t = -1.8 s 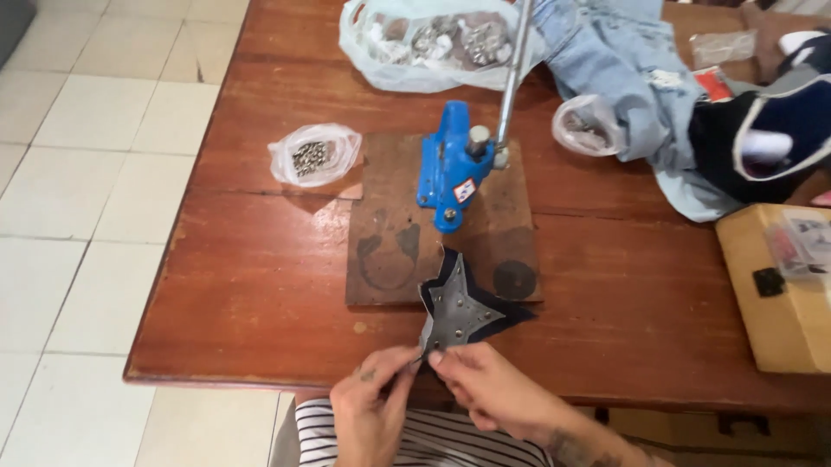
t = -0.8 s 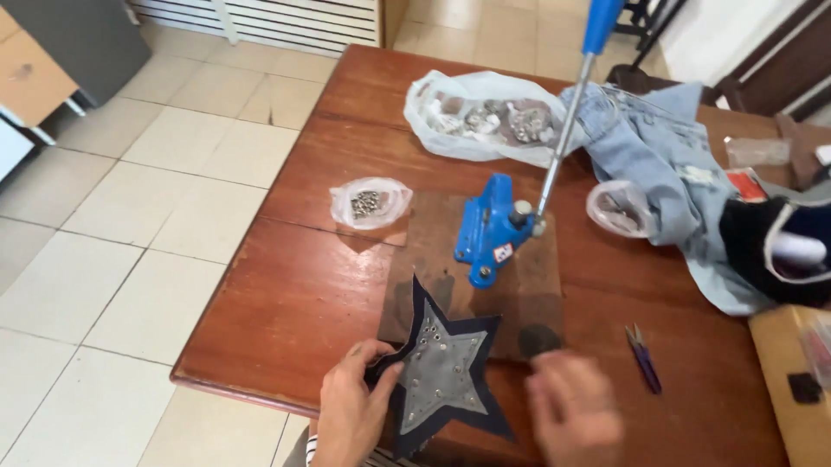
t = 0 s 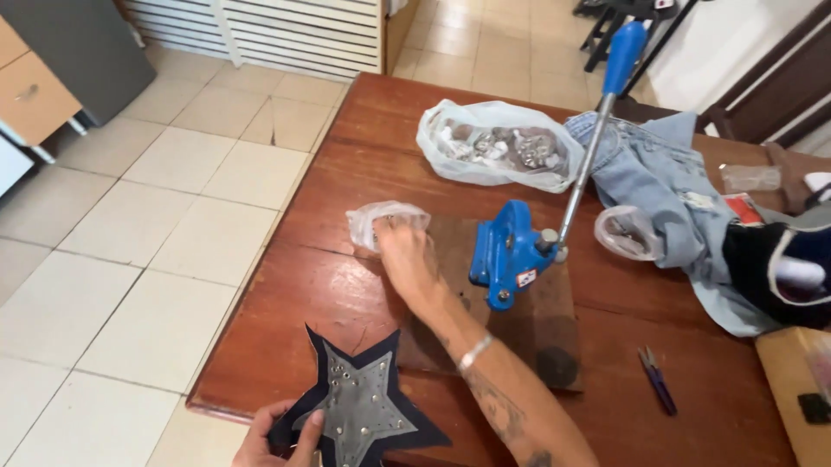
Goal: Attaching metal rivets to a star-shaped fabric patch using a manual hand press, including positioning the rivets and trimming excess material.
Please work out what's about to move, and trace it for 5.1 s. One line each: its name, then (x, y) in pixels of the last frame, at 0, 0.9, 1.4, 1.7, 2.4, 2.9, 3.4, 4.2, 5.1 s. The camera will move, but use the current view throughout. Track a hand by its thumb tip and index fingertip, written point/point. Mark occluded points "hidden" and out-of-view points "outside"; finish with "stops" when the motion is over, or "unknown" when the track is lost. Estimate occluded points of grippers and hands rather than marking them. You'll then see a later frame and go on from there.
gray and navy star-shaped fabric patch: (357, 406) (355, 429) (443, 396) (496, 409) (504, 403) (496, 393) (496, 322) (493, 321) (492, 330)
left hand: (320, 412)/(302, 409) (335, 421)/(329, 389) (450, 411)/(443, 364) (486, 357)/(479, 369) (536, 387)/(499, 402) (498, 373)/(487, 345) (504, 292)/(497, 290) (500, 297)/(482, 282) (506, 313)/(502, 300)
right hand: (396, 240)/(385, 230) (508, 295)/(507, 289) (468, 445)/(499, 349) (513, 365)/(507, 364) (518, 411)/(516, 349) (521, 353)/(512, 337) (516, 291)/(520, 275) (503, 289)/(530, 289) (514, 299)/(543, 295)

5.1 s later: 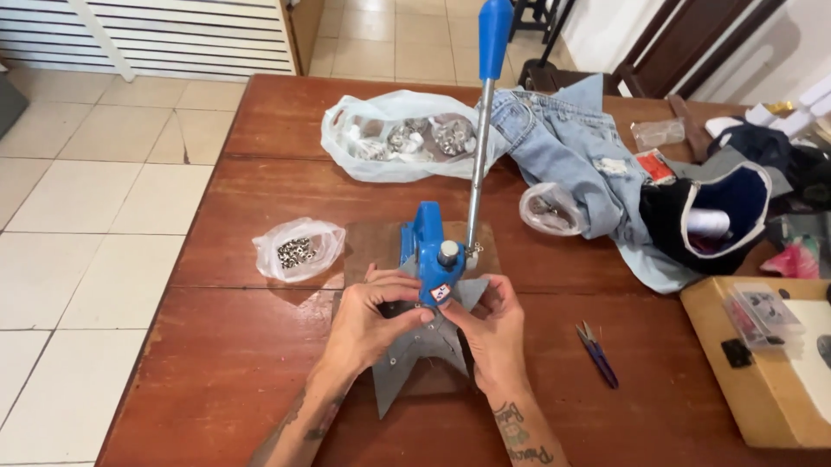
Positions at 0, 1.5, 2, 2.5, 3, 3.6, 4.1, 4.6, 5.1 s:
gray and navy star-shaped fabric patch: (422, 337) (420, 328) (410, 336) (412, 335) (403, 337) (400, 323) (401, 324) (403, 329) (428, 337)
metal press lever with blue handle: (484, 117) (484, 117) (484, 117) (484, 117) (484, 117) (482, 113) (491, 368) (525, 274) (564, 163)
left hand: (433, 317)/(427, 304) (434, 318)/(428, 297) (436, 320)/(434, 302) (435, 320)/(424, 290) (433, 333)/(425, 284) outside outside unknown
right hand: (441, 299)/(471, 288) (491, 261)/(492, 260) (433, 308)/(436, 306) (439, 307)/(438, 306) (428, 311)/(462, 318) (428, 305)/(448, 308) (433, 311)/(438, 299) (435, 310)/(447, 301) (462, 284)/(456, 259)

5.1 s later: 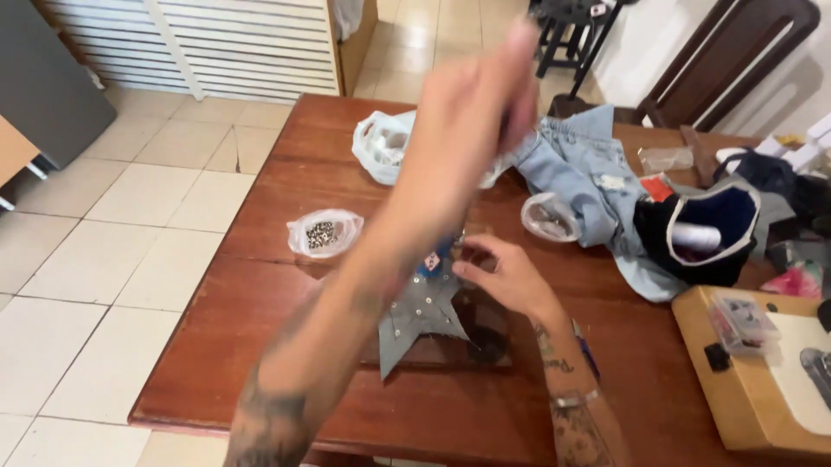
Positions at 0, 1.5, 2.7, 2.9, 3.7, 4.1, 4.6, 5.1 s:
gray and navy star-shaped fabric patch: (422, 309) (377, 342) (347, 373) (347, 369) (349, 370) (357, 361) (349, 363) (389, 328)
metal press lever with blue handle: (500, 136) (476, 121) stops
left hand: (529, 50)/(504, 159) (379, 324)/(360, 296) (344, 347)/(327, 321) (345, 347)/(328, 322) (345, 348)/(329, 323) (348, 351)/(334, 327) (344, 350)/(330, 325) (394, 314)/(384, 283)
right hand: (453, 264)/(452, 246) (478, 272)/(479, 261) (348, 235)/(339, 235) (344, 233)/(332, 230) (320, 275)/(323, 270) (434, 285)/(440, 276) (442, 288)/(447, 272) (432, 313)/(437, 311)

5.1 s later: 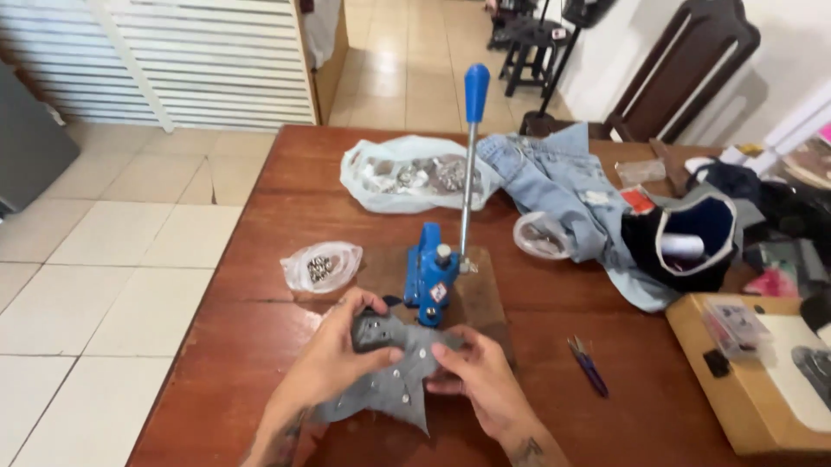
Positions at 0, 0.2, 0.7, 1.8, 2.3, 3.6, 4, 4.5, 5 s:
gray and navy star-shaped fabric patch: (392, 367) (407, 361) (408, 339) (410, 340) (411, 324) (414, 324) (413, 323) (405, 335) (383, 345)
left hand: (397, 353)/(384, 321) (418, 345)/(395, 315) (422, 314)/(396, 291) (420, 316)/(417, 303) (434, 321)/(435, 308) stops
right hand: (434, 347)/(439, 344) (436, 338)/(446, 329) (432, 307)/(446, 296) (435, 306)/(451, 297) (441, 312)/(455, 308) (489, 263)/(500, 257) (486, 260)/(490, 263) (470, 278)/(471, 274) (434, 313)/(436, 310)

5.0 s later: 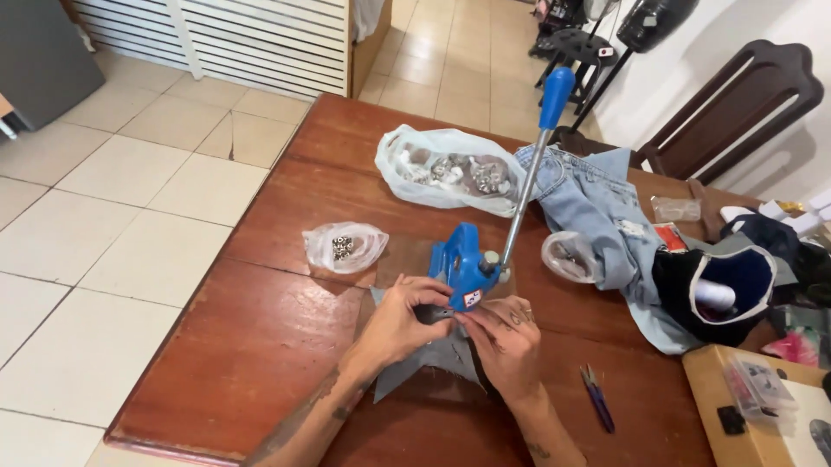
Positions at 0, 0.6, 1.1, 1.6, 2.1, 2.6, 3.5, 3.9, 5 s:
gray and navy star-shaped fabric patch: (428, 345) (421, 348) (405, 339) (407, 342) (429, 336) (419, 304) (448, 327) (471, 354) (479, 333)
metal press lever with blue handle: (535, 161) (535, 161) (535, 161) (535, 161) (533, 154) (560, 322) (477, 380) (533, 387) (540, 159)
left hand: (453, 324)/(455, 313) (459, 332)/(456, 313) (461, 333)/(458, 313) (458, 332)/(456, 311) (571, 83)/(536, 64) (651, 340)/(627, 372) (470, 432)/(445, 447) outside (426, 223)/(411, 219)
right hand: (460, 315)/(463, 313) (454, 315)/(460, 315) (444, 314)/(477, 330) (446, 314)/(475, 326) (452, 312)/(458, 313) (456, 315)/(456, 306) (455, 314)/(462, 303) (491, 291)/(485, 277) (461, 306)/(466, 313)

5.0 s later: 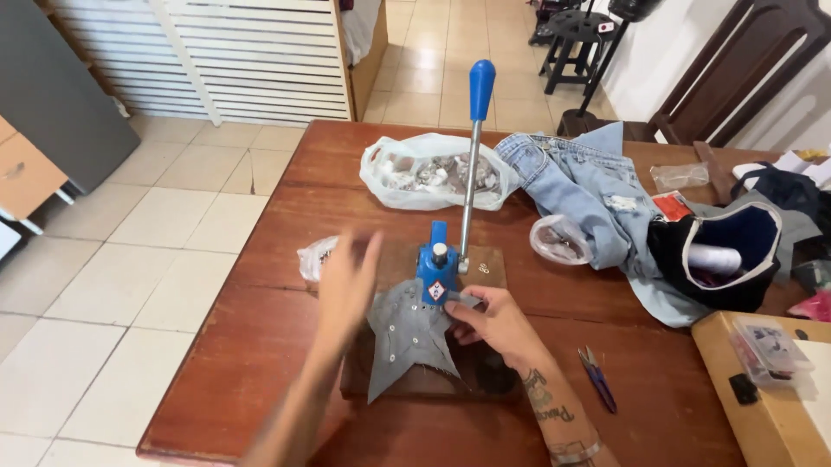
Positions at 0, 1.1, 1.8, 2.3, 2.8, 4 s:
gray and navy star-shaped fabric patch: (413, 333) (371, 409) (353, 391) (410, 416) (416, 402) (404, 435)
purple thread snips: (599, 380) (599, 380) (599, 380) (599, 380) (609, 392) (469, 456)
left hand: (392, 237)/(383, 233) (369, 380)/(368, 364) (401, 445)/(410, 415) (424, 388)/(406, 330) (426, 382)/(404, 351) (423, 437)/(410, 420)
right hand: (444, 310)/(451, 315) (483, 297)/(493, 307) (442, 422)/(442, 375) (465, 380)/(466, 340) (605, 400)/(621, 392) (452, 452)/(459, 466)

